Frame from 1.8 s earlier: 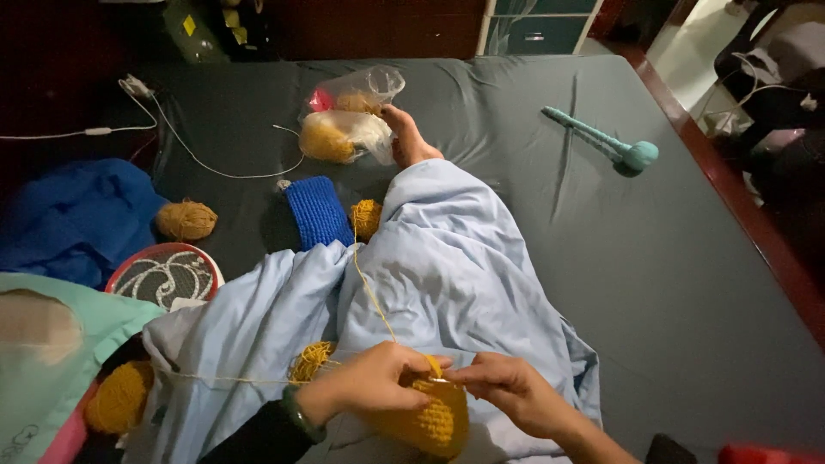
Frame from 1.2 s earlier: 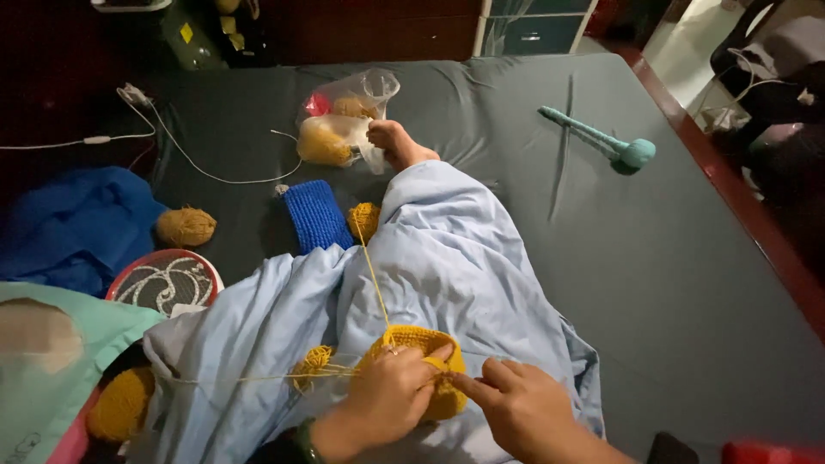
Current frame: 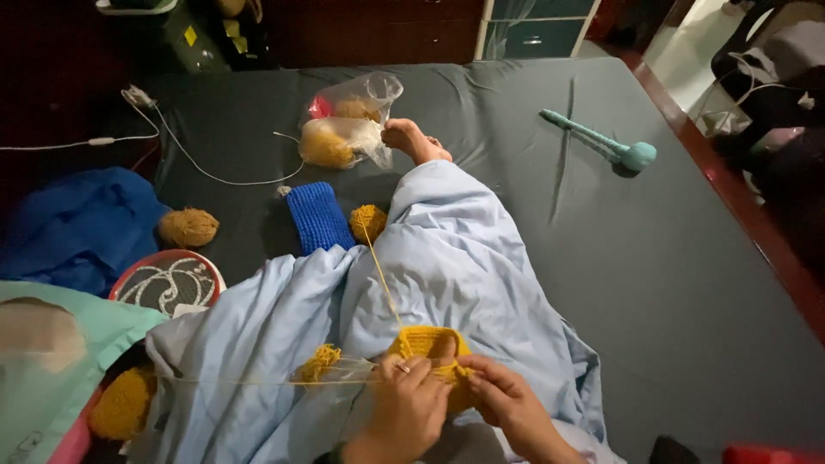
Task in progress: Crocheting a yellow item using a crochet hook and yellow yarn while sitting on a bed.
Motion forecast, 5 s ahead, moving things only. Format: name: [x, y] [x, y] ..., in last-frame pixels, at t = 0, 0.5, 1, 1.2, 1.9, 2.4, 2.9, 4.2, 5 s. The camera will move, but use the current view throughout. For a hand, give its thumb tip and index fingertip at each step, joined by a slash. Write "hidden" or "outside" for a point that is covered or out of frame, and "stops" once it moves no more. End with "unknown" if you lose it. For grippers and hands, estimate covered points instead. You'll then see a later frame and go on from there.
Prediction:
yellow crocheted piece: [432, 363] [445, 420] [391, 414] [395, 416] [419, 421] [429, 374] [424, 347] [445, 392] [439, 383]
pink-handled crochet hook: [464, 370] [461, 378] [451, 392] [461, 400] [447, 384] [448, 382] [456, 366] [460, 378] [459, 374]
left hand: [447, 387]/[444, 390] [430, 402]/[408, 389] [402, 397]/[462, 388] [411, 408]/[461, 405] [423, 402]/[456, 396] [434, 389]/[451, 366] [448, 369]/[443, 329] [427, 392]/[430, 386] [435, 385]/[428, 379]
right hand: [470, 377]/[457, 365] [481, 388]/[474, 385] [470, 400]/[461, 394] [480, 411]/[474, 402] [465, 394]/[453, 384] [496, 385]/[451, 378] [455, 363]/[461, 363] [483, 386]/[474, 376] [476, 378]/[472, 377]

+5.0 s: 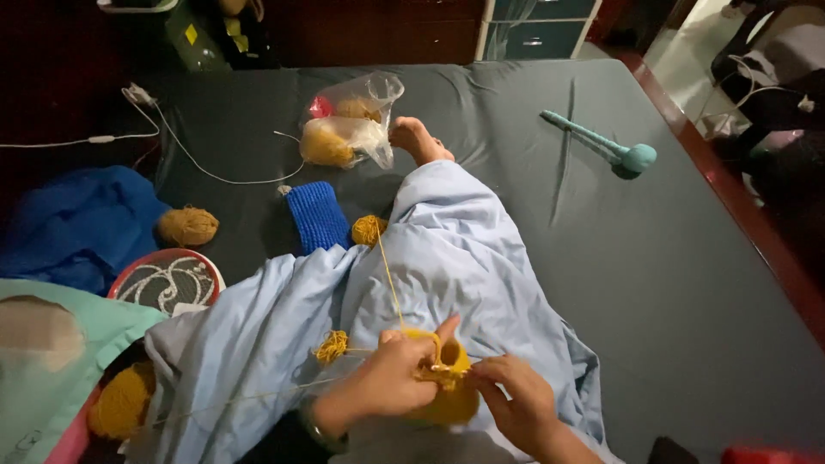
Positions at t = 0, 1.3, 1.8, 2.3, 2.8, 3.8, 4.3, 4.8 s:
yellow crocheted piece: [440, 382] [411, 403] [408, 409] [435, 316] [436, 366] [436, 357] stops
pink-handled crochet hook: [460, 372] [482, 396] [469, 391] [472, 397] [475, 404] [475, 404] [475, 404] [478, 396]
black smartphone: [672, 452] [672, 452] [672, 452] [672, 452] [672, 452] outside outside outside
left hand: [436, 384]/[430, 378] [428, 394]/[444, 404] [414, 376]/[440, 387] [423, 328]/[417, 332] [439, 414]/[450, 401] [366, 305]/[358, 290] [383, 433]/[381, 408] [398, 421]/[397, 398]
right hand: [477, 377]/[473, 376] [509, 397]/[494, 393] [478, 398]/[484, 393] [453, 333]/[451, 324] [517, 420]/[528, 407] [644, 455]/outside [567, 410]/[593, 385] [475, 414]/[454, 388]

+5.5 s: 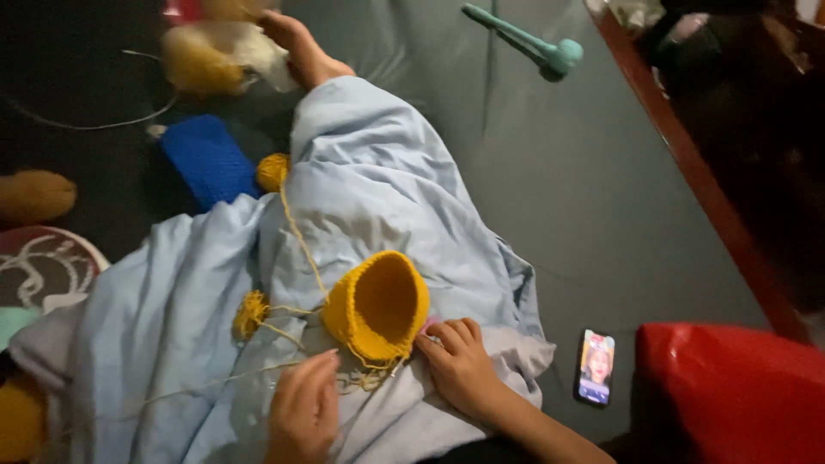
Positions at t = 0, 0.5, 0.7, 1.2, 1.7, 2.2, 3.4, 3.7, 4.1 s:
yellow crocheted piece: [376, 309] [375, 302] [371, 297] [368, 303] [379, 311] [378, 361] [370, 340] [359, 331] [360, 330]
pink-handled crochet hook: [424, 330] [405, 328] [397, 327] [390, 314] [400, 306] [391, 327] [388, 334] stops
left hand: [328, 378]/[334, 361] [400, 375]/[392, 324] [378, 345]/[374, 313] [351, 347]/[358, 326] [348, 344]/[357, 326] [381, 368]/[365, 315] [366, 351]/[380, 326] [360, 340]/[374, 320] [362, 346]/[377, 319]
right hand: [429, 342]/[416, 338] [416, 343]/[413, 343] [409, 342]/[403, 319] [388, 330]/[380, 323] [402, 324]/[393, 317] [392, 339]/[388, 328] [427, 335]/[382, 340] [436, 350]/[386, 335] [406, 352]/[384, 342]

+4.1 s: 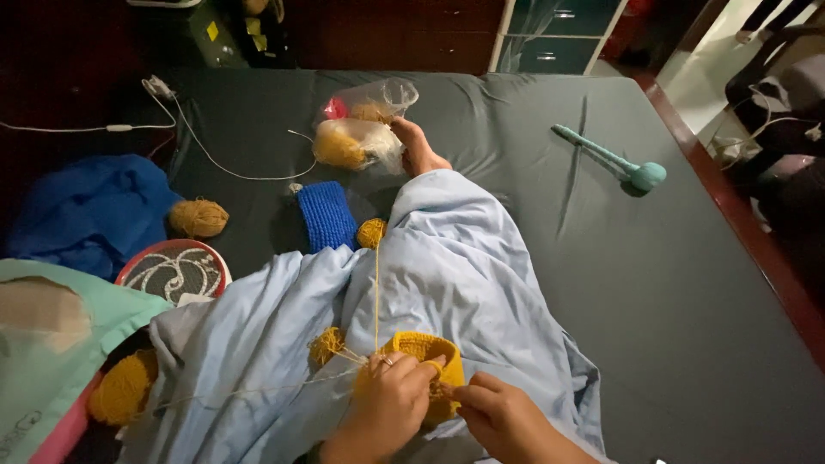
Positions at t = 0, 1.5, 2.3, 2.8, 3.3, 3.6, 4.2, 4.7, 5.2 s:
yellow crocheted piece: [423, 374] [439, 376] [431, 368] [433, 398] [419, 408] [414, 410] [432, 425] [431, 369] [428, 370]
pink-handled crochet hook: [446, 392] [463, 400] [451, 396] [454, 396] [458, 382] [463, 386] [466, 401] [445, 381] [450, 379]
left hand: [423, 386]/[441, 364] [425, 394]/[444, 373] [448, 416]/[438, 344] [425, 404]/[405, 398] [407, 390]/[404, 386] [414, 393]/[416, 399] [431, 407]/[427, 400] [424, 387]/[445, 379] [432, 386]/[449, 369]
right hand: [461, 406]/[443, 389] [461, 412]/[443, 384] [452, 404]/[459, 391] [473, 410]/[463, 400] [483, 392]/[470, 384] [492, 399]/[480, 394] [478, 405]/[465, 385] [470, 390]/[450, 382] [499, 399]/[455, 381]

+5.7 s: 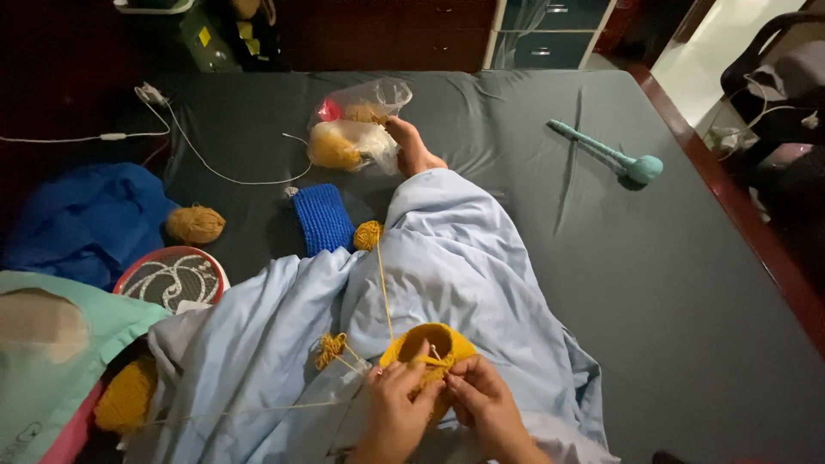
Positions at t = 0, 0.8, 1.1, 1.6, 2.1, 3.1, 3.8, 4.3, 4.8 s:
yellow crocheted piece: [427, 361] [453, 370] [438, 372] [436, 385] [420, 403] [404, 389] [405, 395] [432, 377] [434, 384]
pink-handled crochet hook: [442, 363] [460, 391] [457, 386] [458, 391] [454, 377] [466, 384] [474, 398] [449, 373] [472, 417]
tangled clump of yellow yarn: [330, 349] [330, 349] [330, 349] [330, 349] [330, 349] [330, 349] [330, 349] [330, 349] [305, 344]
left hand: [441, 382]/[427, 343] [428, 396]/[453, 364] [438, 398]/[448, 360] [433, 405]/[448, 359] [402, 386]/[452, 353] [419, 381]/[427, 388] [424, 394]/[426, 393] [426, 388]/[455, 348] [276, 322]/[299, 300]
right hand: [451, 378]/[458, 377] [474, 404]/[452, 380] [471, 396]/[456, 382] [476, 400]/[472, 391] [479, 386]/[470, 379] [486, 387]/[478, 385] [494, 400]/[490, 401] [441, 391]/[441, 381] [467, 418]/[479, 414]

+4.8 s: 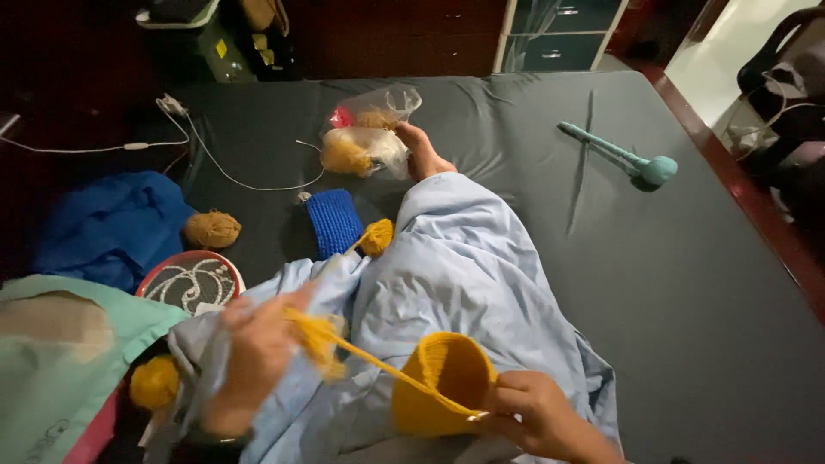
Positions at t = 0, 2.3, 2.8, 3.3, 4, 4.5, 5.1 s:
yellow crocheted piece: [443, 384] [588, 310] [576, 327] [565, 315] [528, 317] [492, 266] [504, 299]
pink-handled crochet hook: [481, 416] [635, 293] [627, 307] [616, 294] hidden hidden hidden
larger yellow yarn ball: [155, 383] [155, 383] [155, 383] [155, 383] [143, 365] [203, 253] [289, 235]
tangled clump of yellow yarn: [317, 343] [363, 399] [382, 384] hidden hidden hidden hidden
right hand: [476, 418]/[488, 414] [622, 312]/[626, 313] [615, 331]/[610, 326] [601, 318]/[595, 312] [559, 319]/[554, 313] [550, 170]/[530, 147] [449, 118]/[449, 87]

